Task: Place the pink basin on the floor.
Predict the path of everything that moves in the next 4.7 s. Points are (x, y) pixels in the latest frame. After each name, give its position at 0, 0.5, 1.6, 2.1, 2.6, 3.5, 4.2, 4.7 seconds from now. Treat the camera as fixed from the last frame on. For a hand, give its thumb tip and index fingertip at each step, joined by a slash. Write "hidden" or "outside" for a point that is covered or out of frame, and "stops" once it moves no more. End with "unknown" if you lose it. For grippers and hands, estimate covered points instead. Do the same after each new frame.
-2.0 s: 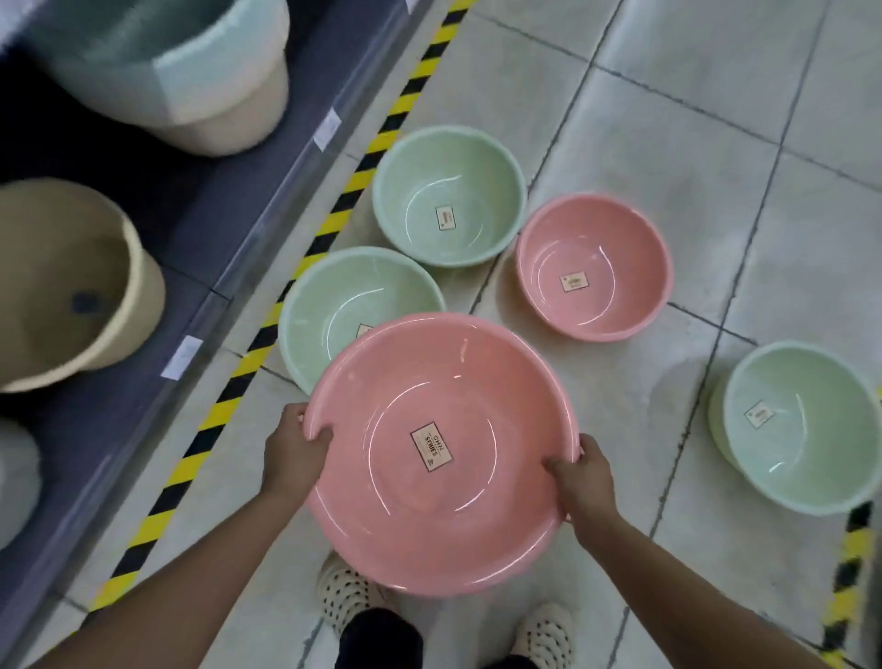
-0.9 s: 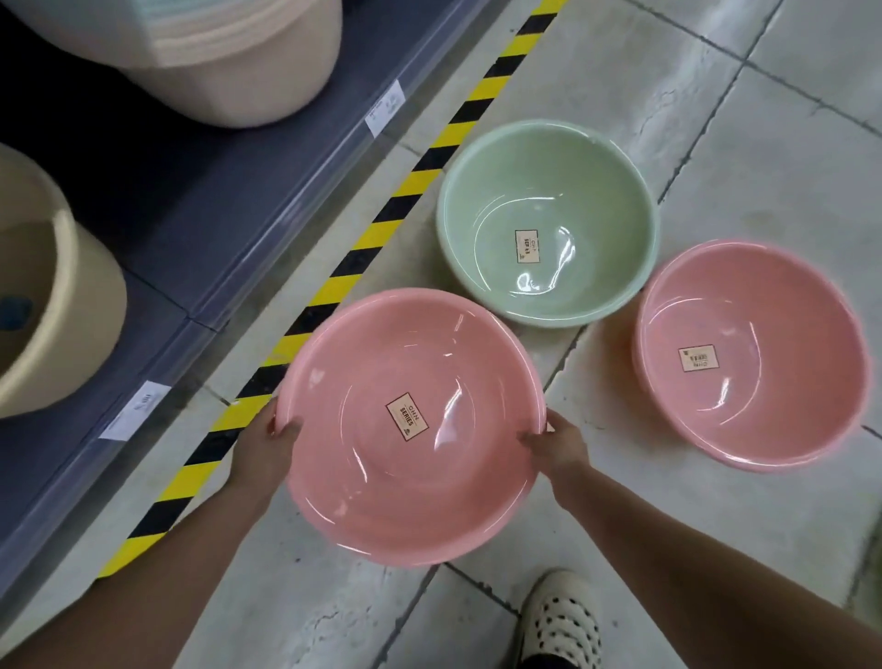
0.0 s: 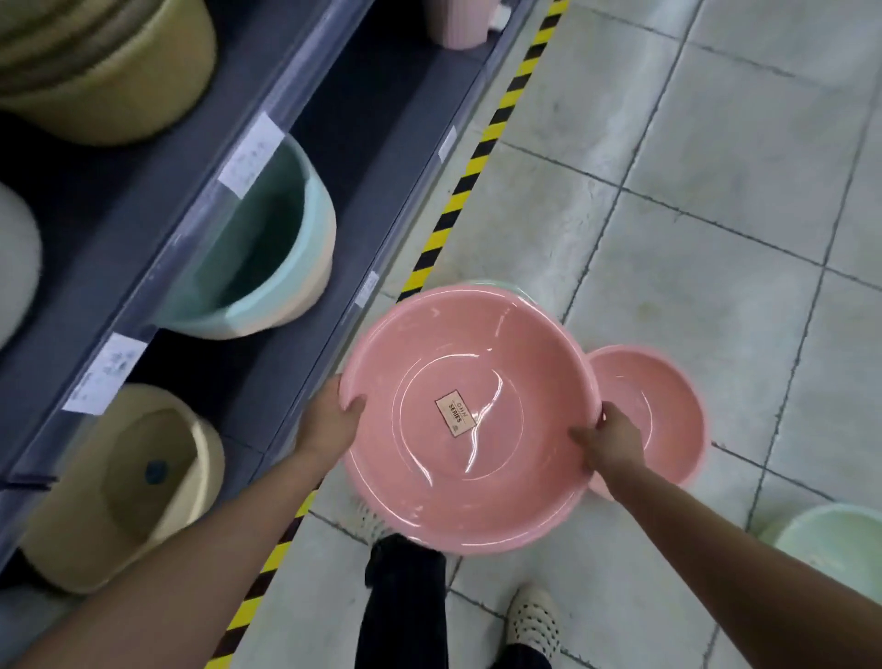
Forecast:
pink basin: (470, 418) (482, 345) (520, 355) (645, 404) (635, 425) outside outside (869, 626)
left hand: (362, 395)/(359, 388) (406, 330)/(405, 321) (458, 307)/(453, 308) (584, 346)/(580, 338) (587, 370)/(582, 359) outside outside (873, 547)/(880, 537)
right hand: (574, 432)/(585, 421) (561, 368)/(566, 366) (591, 392)/(605, 386) (698, 465)/(712, 475) (675, 484)/(684, 495) outside outside outside

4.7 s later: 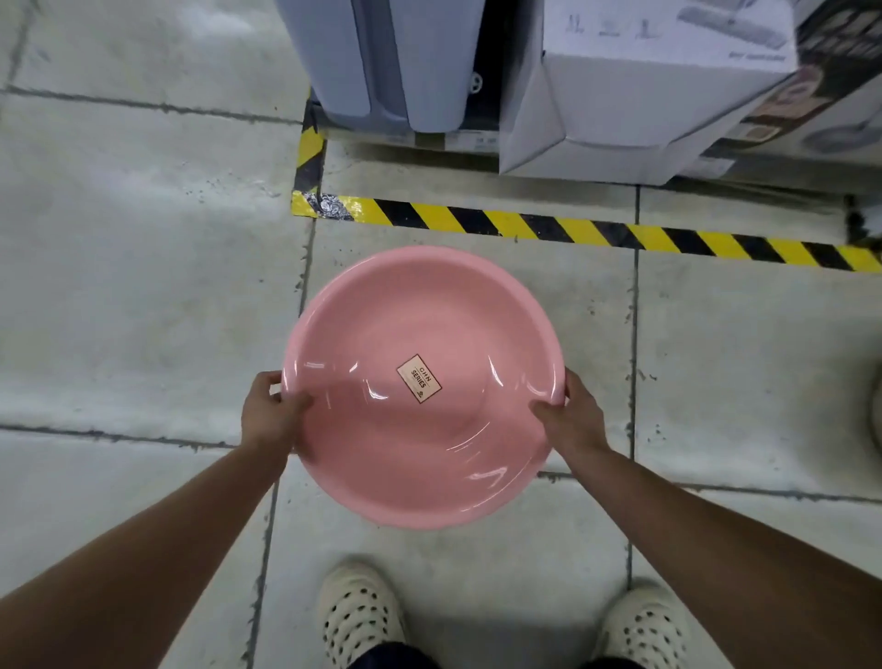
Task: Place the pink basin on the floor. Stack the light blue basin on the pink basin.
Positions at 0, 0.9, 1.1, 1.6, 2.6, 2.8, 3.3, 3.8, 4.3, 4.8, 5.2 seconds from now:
pink basin: (425, 386) outside (859, 422) (794, 418) (802, 422) stops
light blue basin: outside outside outside outside outside outside outside outside outside outside (835, 420)
left hand: (310, 398)/(295, 377) (766, 373)/(751, 356) (747, 370)/(746, 357) (709, 373)/(702, 362) outside outside outside outside outside outside/(875, 388) (792, 435)/(775, 425)
right hand: (538, 406)/(544, 373) outside outside outside outside outside outside outside outside outside outside

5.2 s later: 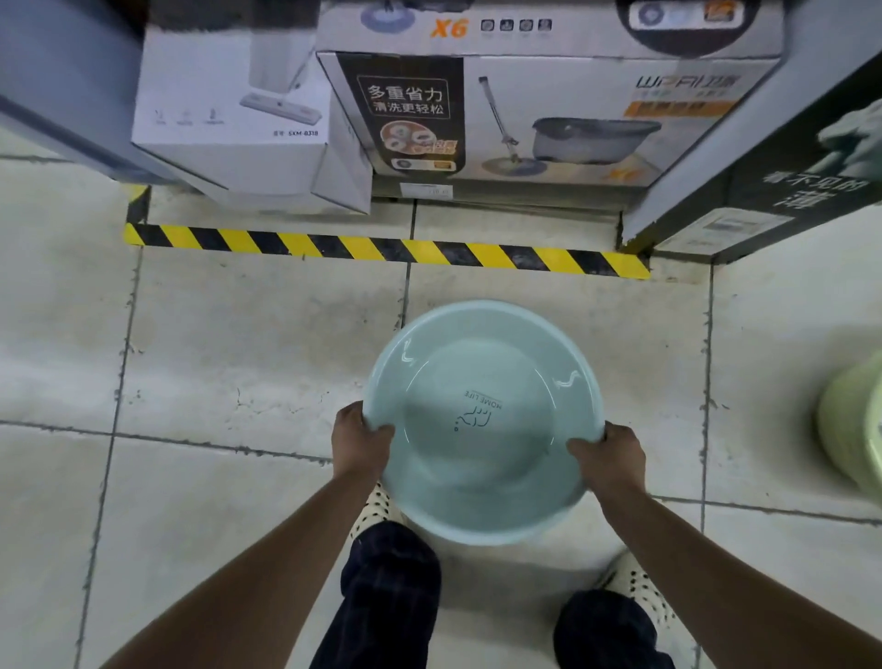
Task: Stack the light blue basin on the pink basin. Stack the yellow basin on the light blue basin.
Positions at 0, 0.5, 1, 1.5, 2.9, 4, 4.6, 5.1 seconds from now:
light blue basin: (484, 421) (477, 421) (481, 424) (463, 411) (463, 411) (463, 411) (463, 411) hidden
yellow basin with panda sticker: (857, 421) (857, 421) (857, 421) (857, 421) (857, 421) outside (680, 389) (493, 436)
left hand: (389, 434)/(384, 425) (390, 430)/(381, 414) (405, 424)/(380, 393) (656, 394)/(609, 353) outside outside/(860, 405) (629, 476)/(633, 472) (421, 535)/(428, 536)
right hand: (575, 450)/(579, 449) (557, 449)/(569, 442) (568, 455)/(578, 438) (860, 450)/(860, 436) outside outside (863, 411)/(839, 363) (600, 434)/(593, 414)

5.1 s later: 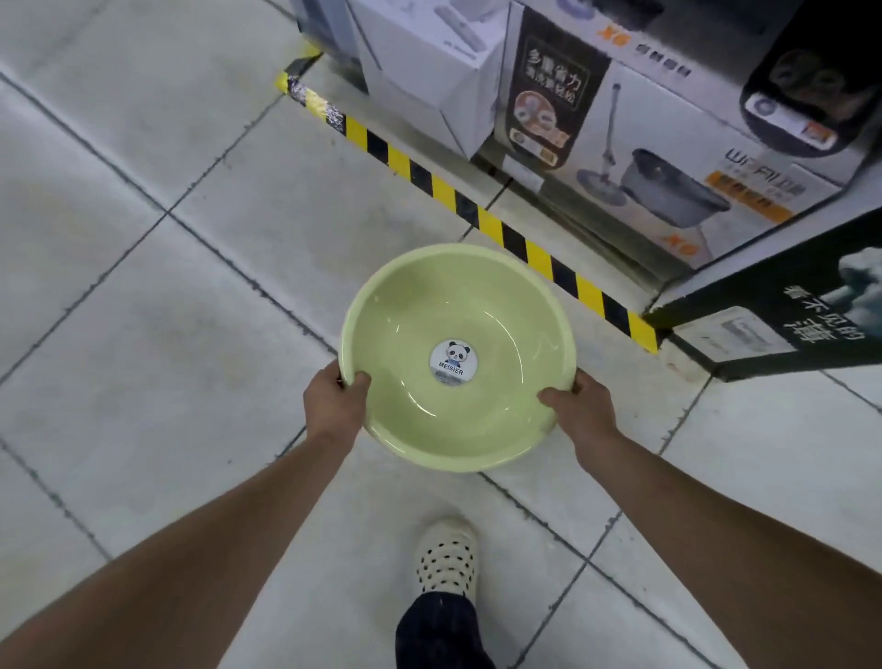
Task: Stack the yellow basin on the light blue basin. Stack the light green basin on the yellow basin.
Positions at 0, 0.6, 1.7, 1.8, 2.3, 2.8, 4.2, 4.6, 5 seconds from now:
small light green basin: outside outside outside outside outside outside (455, 370) (454, 349) (454, 363)
left hand: (360, 378)/(365, 382) (373, 377)/(373, 371) outside outside outside outside (362, 404)/(357, 377) (368, 365)/(359, 348) (376, 378)/(363, 358)
right hand: (540, 395)/(545, 376) (520, 396)/(530, 380) outside outside outside outside (544, 408)/(560, 391) (534, 380)/(557, 363) (521, 389)/(548, 369)

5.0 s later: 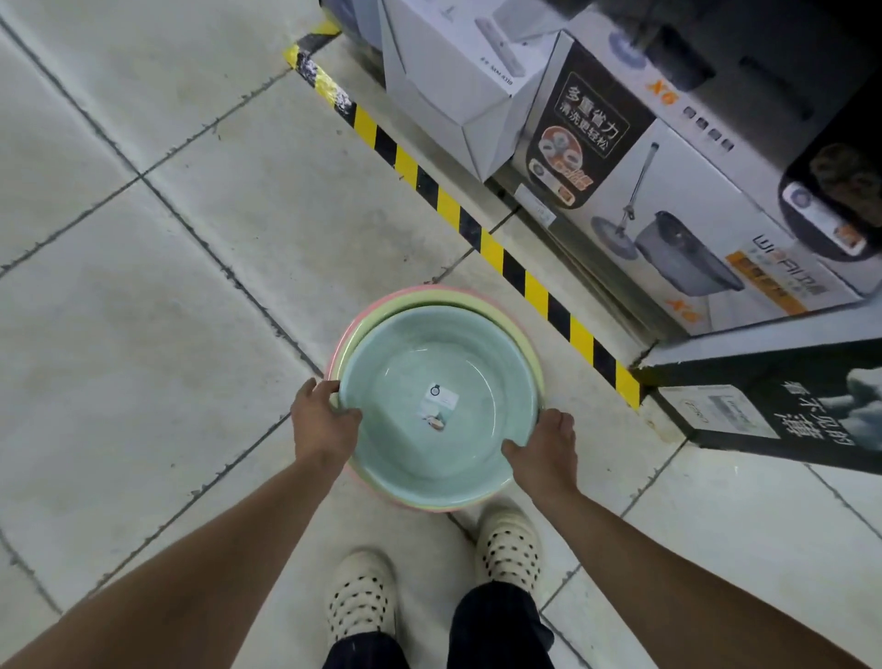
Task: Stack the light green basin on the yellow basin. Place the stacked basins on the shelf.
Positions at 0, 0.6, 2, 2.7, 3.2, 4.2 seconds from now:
pink basin: (433, 397) (433, 397) (47, 150) hidden hidden hidden
left hand: (352, 414)/(341, 387) (370, 390)/(323, 366) unknown
right hand: (505, 444)/(536, 427) (504, 398)/(560, 375) unknown

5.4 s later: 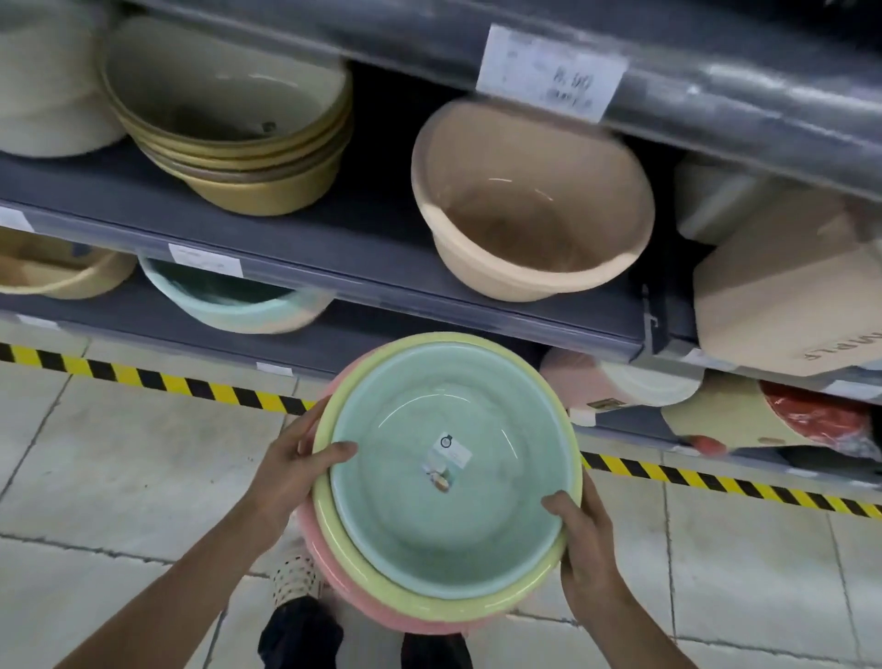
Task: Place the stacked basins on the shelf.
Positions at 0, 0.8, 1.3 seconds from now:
pink basin: (430, 499) (428, 388) (437, 348)
yellow basin with panda sticker: (446, 477) (435, 372) (444, 333)
small light green basin: (451, 469) (438, 363) (447, 325)
left hand: (359, 450)/(342, 395) (389, 350)/(386, 336) (402, 308)/(399, 299)
right hand: (539, 504)/(550, 456) (486, 376)/(487, 363) (495, 323)/(493, 325)

